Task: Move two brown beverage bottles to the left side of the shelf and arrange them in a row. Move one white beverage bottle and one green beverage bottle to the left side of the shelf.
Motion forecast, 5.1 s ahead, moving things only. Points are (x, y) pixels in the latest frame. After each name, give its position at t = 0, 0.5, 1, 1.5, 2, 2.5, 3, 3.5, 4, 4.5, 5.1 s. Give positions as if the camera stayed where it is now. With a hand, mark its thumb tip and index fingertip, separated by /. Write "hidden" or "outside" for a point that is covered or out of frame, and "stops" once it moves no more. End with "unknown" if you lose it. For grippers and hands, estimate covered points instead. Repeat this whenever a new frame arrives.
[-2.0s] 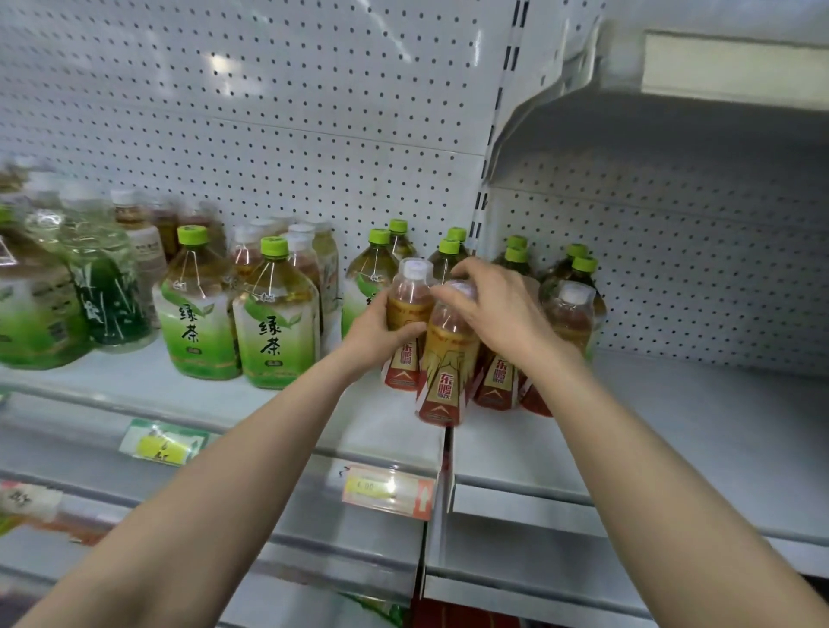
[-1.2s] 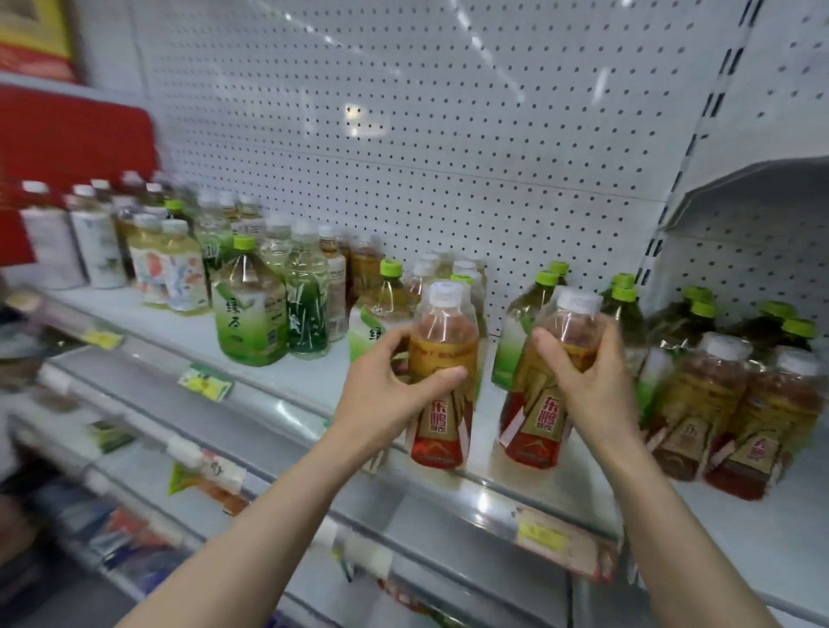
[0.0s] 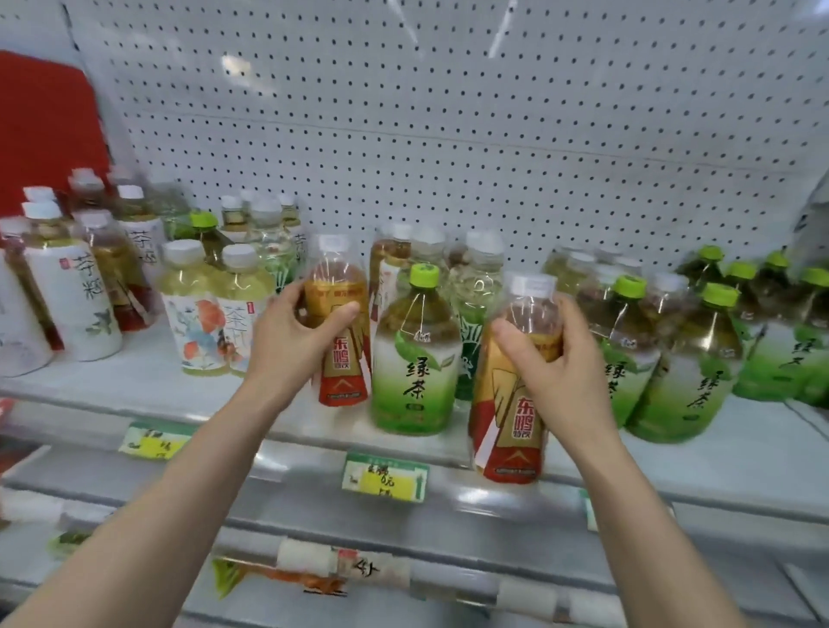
brown drink bottle with red and gold label: (338, 321) (325, 322) (351, 292) (333, 250) (345, 241) (370, 241) (346, 250) (346, 250) (346, 250) (346, 250) hidden
brown drink bottle with red and gold label: (518, 379) (431, 419) (304, 375) (314, 314) (345, 320) (366, 302) (363, 300) (345, 297) stops
white-label tea bottle: (394, 274) (394, 274) (394, 274) (394, 274) (394, 274) (394, 274) (382, 287) (340, 321) (321, 327) (378, 322) (620, 374)
large green tea bottle: (417, 352) (417, 352) (417, 352) (417, 352) (417, 352) (417, 352) (417, 352) (417, 352) (400, 349) (504, 373) outside
left hand: (356, 303)/(332, 288) (342, 311)/(327, 285) (357, 295)/(339, 268) (312, 356)/(313, 311) (336, 351)/(323, 300) (356, 332)/(343, 293) (355, 333)/(345, 292) (338, 318)/(335, 282) (321, 337)/(316, 290) (378, 329)/(376, 289) (655, 390)/(609, 334)
right hand: (493, 326)/(515, 302) (415, 355)/(452, 343) (277, 324)/(335, 299) (291, 287)/(331, 269) (350, 249)/(351, 237) (386, 236)/(374, 225) (379, 236)/(388, 227) (346, 220)/(368, 206) (356, 338)/(456, 304) (485, 341)/(622, 314) (824, 372)/outside

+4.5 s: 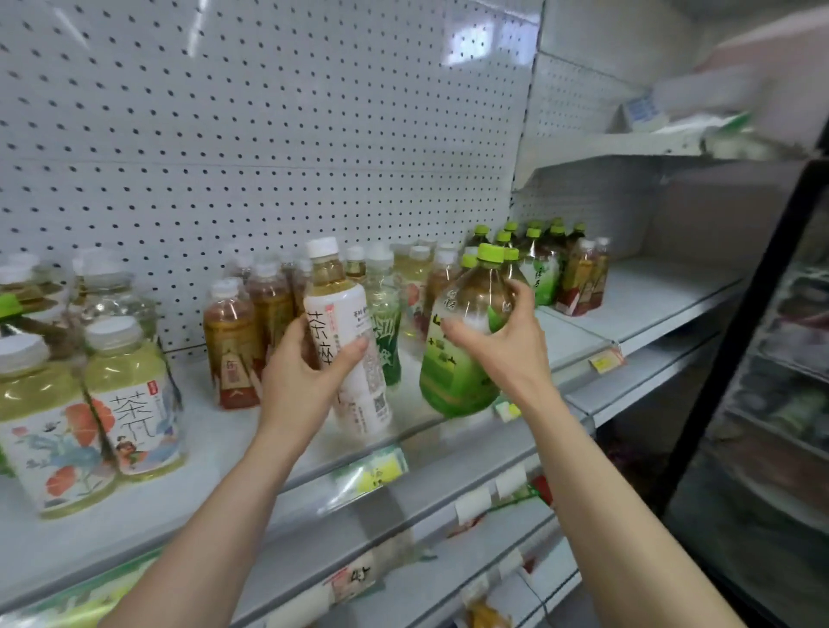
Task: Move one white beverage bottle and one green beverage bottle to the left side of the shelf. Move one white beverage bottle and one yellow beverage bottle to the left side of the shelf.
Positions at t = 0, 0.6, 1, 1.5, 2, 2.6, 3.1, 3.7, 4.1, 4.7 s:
white-label tea bottle: (346, 339) (507, 312) (504, 313) (487, 323) (485, 326) (481, 325) (459, 332) (453, 332) (447, 348) (200, 484)
large green tea bottle: (468, 334) (612, 279) (575, 278) (585, 262) (585, 262) (585, 262) (585, 262) (585, 262) (585, 262) hidden
large green tea bottle: (513, 274) (513, 274) (513, 274) (513, 274) (548, 302) (596, 289) (596, 289) (596, 289) (596, 289) hidden
large green tea bottle: (464, 272) (464, 272) (464, 272) (464, 272) (464, 272) (464, 272) (507, 308) stops
brown drink bottle with red and gold label: hidden hidden hidden hidden hidden hidden (485, 292) (460, 295) (474, 310) (312, 369)
left hand: (363, 342)/(335, 312) (522, 316)/(482, 293) (520, 317)/(476, 294) (498, 326)/(461, 304) (494, 330)/(457, 309) (497, 328)/(445, 312) (467, 339)/(431, 316) (462, 336)/(423, 314) (459, 347)/(410, 334) (229, 477)/(152, 447)
right hand: (444, 319)/(505, 276) (566, 281)/(600, 250) (530, 285)/(561, 255) (542, 253)/(561, 233) (526, 285)/(548, 261) (498, 283)/(519, 247) (498, 296)/(532, 260) (440, 273)/(457, 247) (450, 277)/(455, 258) (274, 323)/(302, 272)

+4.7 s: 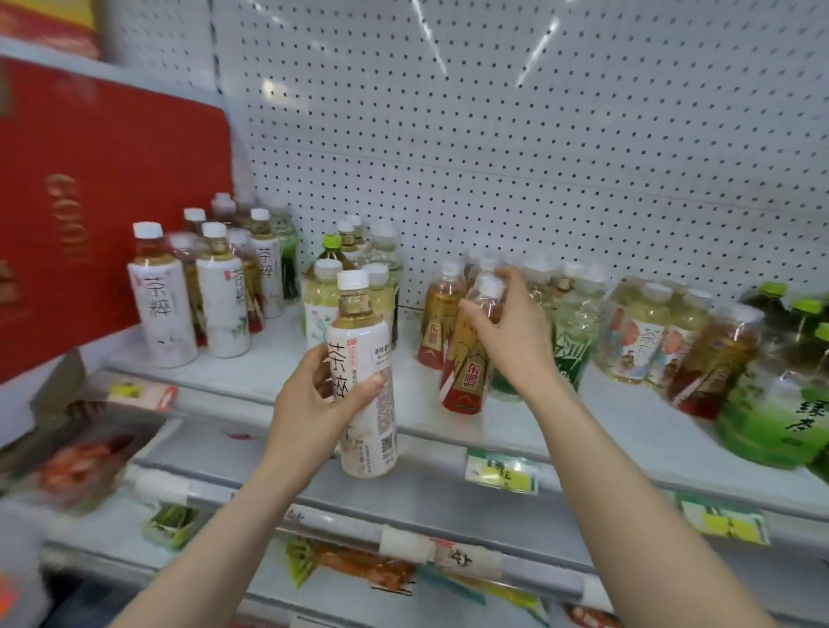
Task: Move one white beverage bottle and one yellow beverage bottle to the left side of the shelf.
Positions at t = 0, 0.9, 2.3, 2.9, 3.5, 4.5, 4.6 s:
white-label tea bottle: (361, 375) (299, 339) (379, 315) (384, 299) (382, 310) (392, 302) (387, 299)
brown drink bottle with red and gold label: (471, 346) (428, 321) stops
yellow tea bottle with illustrated label: (380, 298) (380, 298) (367, 319) (307, 326) (301, 323) stops
clear sports drink bottle with dark green label: (385, 256) (385, 256) (385, 256) (385, 256) (362, 291) (434, 308) (434, 308)
left hand: (378, 383)/(353, 345) (331, 350)/(307, 311) (390, 311)/(358, 267) (335, 323)/(306, 274) (330, 326)/(298, 280) stops
right hand: (458, 299)/(500, 267) (321, 256)/(336, 246) (398, 284)/(422, 273) (400, 267)/(427, 257) (358, 245)/(375, 228) (410, 260)/(422, 252) (407, 256)/(417, 245)

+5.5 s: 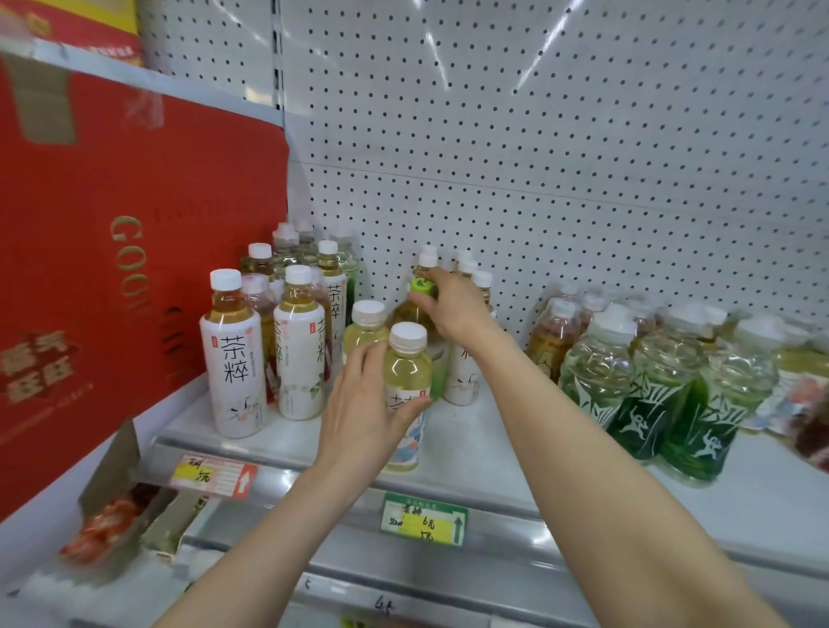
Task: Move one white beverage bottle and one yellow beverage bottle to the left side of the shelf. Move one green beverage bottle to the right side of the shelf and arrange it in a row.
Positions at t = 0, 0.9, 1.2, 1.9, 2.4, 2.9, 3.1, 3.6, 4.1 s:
yellow tea bottle with illustrated label: (405, 396) (433, 373) (420, 360) stops
clear sports drink bottle with dark green label: (597, 375) (597, 375) (597, 375) (585, 399) (486, 374) (338, 363) (360, 354) (362, 351) (351, 337)
large green tea bottle: (422, 326) (501, 399) (503, 406) (449, 416) (345, 430) (208, 430) (202, 431) (228, 431) (373, 452)
left hand: (431, 397)/(391, 337) (449, 376)/(415, 323) (478, 398)/(450, 344) (467, 412)/(451, 385) (368, 432)/(363, 397) (259, 429)/(243, 403) (234, 436)/(241, 405) (251, 437)/(253, 402) (385, 469)/(375, 423)
right hand: (407, 291)/(421, 277) (466, 378)/(519, 333) (473, 374)/(522, 322) (553, 384)/(628, 352) (464, 368)/(533, 320) (312, 361)/(369, 309) (336, 351)/(391, 304) (351, 347)/(397, 304) (364, 395)/(393, 361)

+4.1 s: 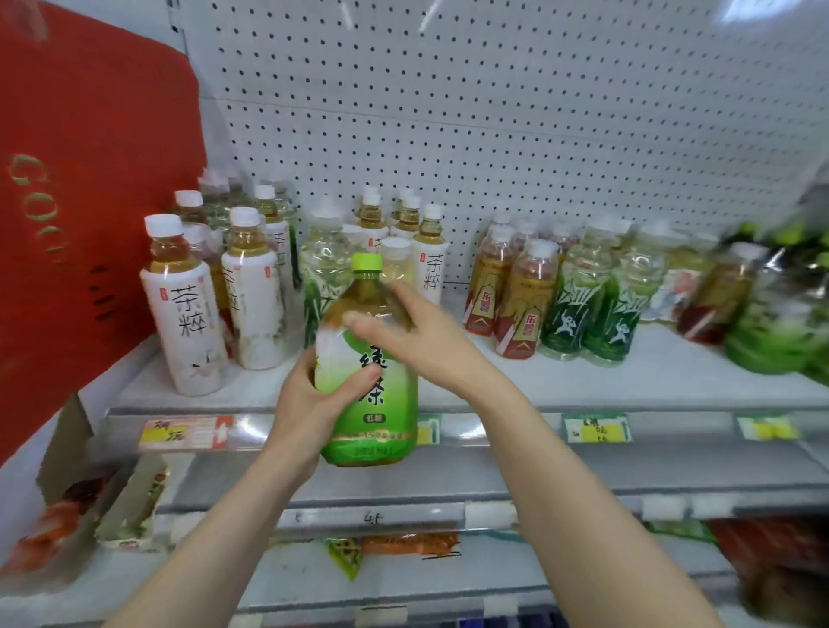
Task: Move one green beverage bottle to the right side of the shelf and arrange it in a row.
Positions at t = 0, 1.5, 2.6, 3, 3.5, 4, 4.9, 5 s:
large green tea bottle: hidden outside outside outside (773, 321) (766, 321) (813, 337) outside
large green tea bottle: (777, 317) (777, 317) (777, 317) (777, 317) (777, 317) (777, 317) outside outside
large green tea bottle: (367, 363) outside outside outside stops
left hand: (379, 377)/(356, 348) outside outside outside (796, 272)/(771, 265) (808, 275)/(770, 273) outside outside
right hand: (349, 315)/(367, 287) outside outside outside outside outside outside outside

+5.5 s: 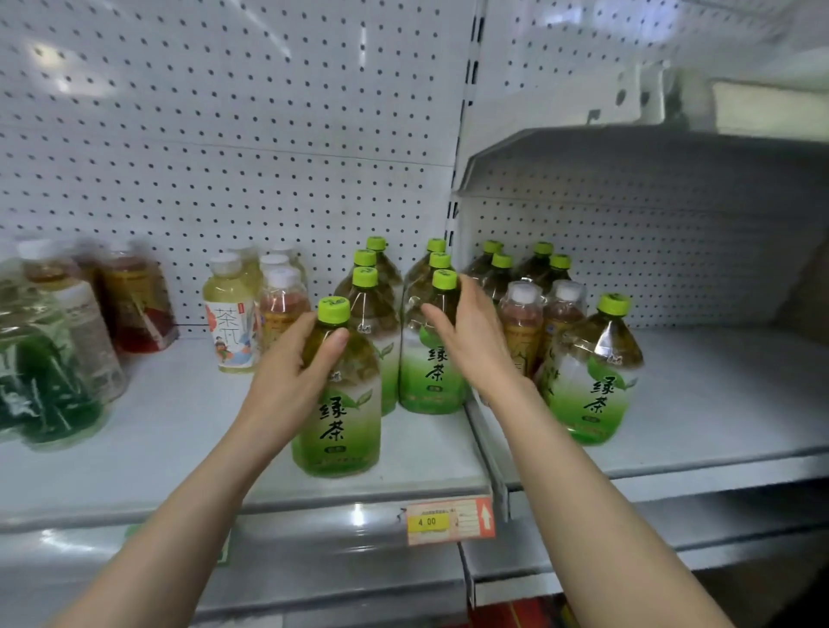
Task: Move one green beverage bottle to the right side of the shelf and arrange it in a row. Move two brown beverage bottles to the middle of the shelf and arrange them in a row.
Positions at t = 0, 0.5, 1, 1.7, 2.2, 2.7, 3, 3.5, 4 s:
brown drink bottle with red and gold label: (521, 331) (521, 331) (524, 353) (533, 385) (379, 405) (397, 382) (404, 382) (408, 383) (307, 391)
brown drink bottle with red and gold label: (562, 321) (562, 321) (562, 321) (629, 368) (645, 364) (645, 364) (645, 364) (623, 370) (451, 390)
large green tea bottle: (337, 388) (366, 382) (366, 382) (366, 382) (390, 380) (529, 378) (516, 347) stops
large green tea bottle: (434, 346) (462, 337) stops
large green tea bottle: (591, 370) (607, 376) (681, 353) stops
left hand: (345, 332)/(353, 325) (508, 351)/(491, 289) (546, 350)/(506, 299) (563, 376)/(498, 313) (400, 370)/(331, 305) (417, 364)/(365, 312) (427, 375)/(384, 322) (431, 374)/(388, 318) (333, 378)/(283, 322)
right hand: (424, 304)/(451, 279) (580, 349)/(642, 293) (642, 319)/(697, 271) (602, 344)/(649, 323) (379, 383)/(393, 324) (532, 371)/(551, 316) (523, 338)/(538, 288) (589, 333)/(649, 294) (412, 357)/(453, 316)

